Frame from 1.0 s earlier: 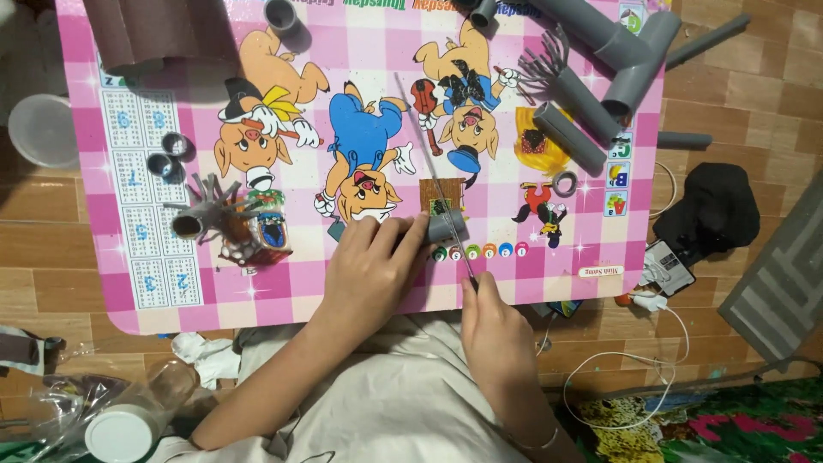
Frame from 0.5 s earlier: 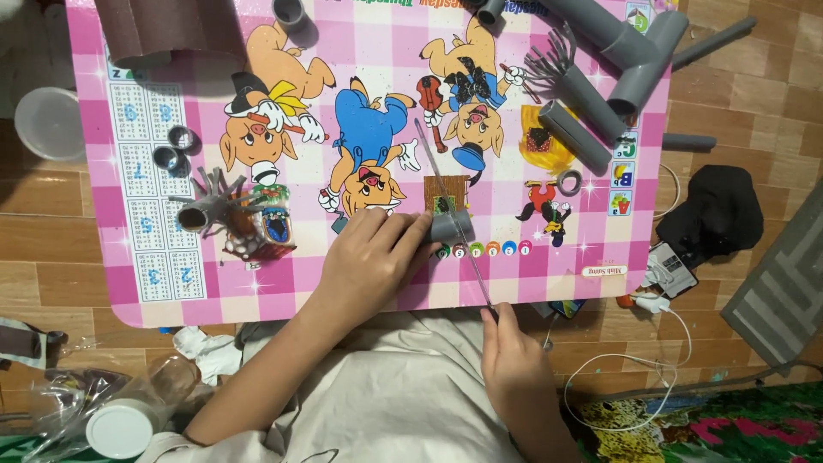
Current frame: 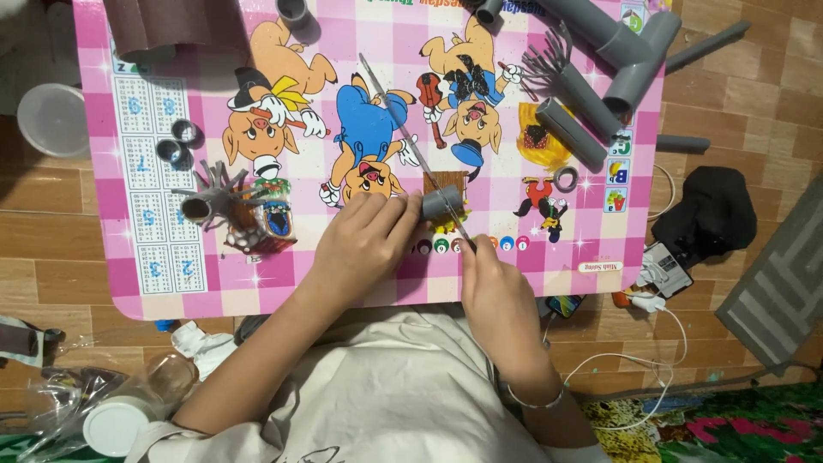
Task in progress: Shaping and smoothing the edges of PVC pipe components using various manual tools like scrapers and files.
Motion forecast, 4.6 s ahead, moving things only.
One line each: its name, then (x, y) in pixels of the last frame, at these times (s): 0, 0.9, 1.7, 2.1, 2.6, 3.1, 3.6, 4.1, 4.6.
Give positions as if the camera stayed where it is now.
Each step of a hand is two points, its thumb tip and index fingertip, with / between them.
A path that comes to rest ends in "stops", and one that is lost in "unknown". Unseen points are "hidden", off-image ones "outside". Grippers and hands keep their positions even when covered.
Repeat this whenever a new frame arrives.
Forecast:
gray PVC pipe: (411, 211) (438, 268) (406, 259) (397, 251) (307, 155) stops
hand saw with black handle: (428, 174) (463, 230) (495, 262) (518, 243) (577, 251) (510, 298) (467, 189) (475, 185) (475, 185)
left hand: (416, 216)/(417, 201) (453, 269)/(445, 244) (432, 272)/(433, 258) (416, 257)/(405, 226) (329, 281)/(325, 268) (275, 316)/(264, 294) (281, 358)/(296, 337) (281, 415)/(273, 430) (296, 329)/(294, 331)
right hand: (461, 251)/(469, 251) (479, 318)/(487, 308) (493, 310)/(490, 314) (527, 322)/(514, 329) (582, 306)/(571, 302) (523, 321)/(529, 308) (518, 261)/(532, 221) (514, 432)/(525, 425) (435, 326)/(419, 314)

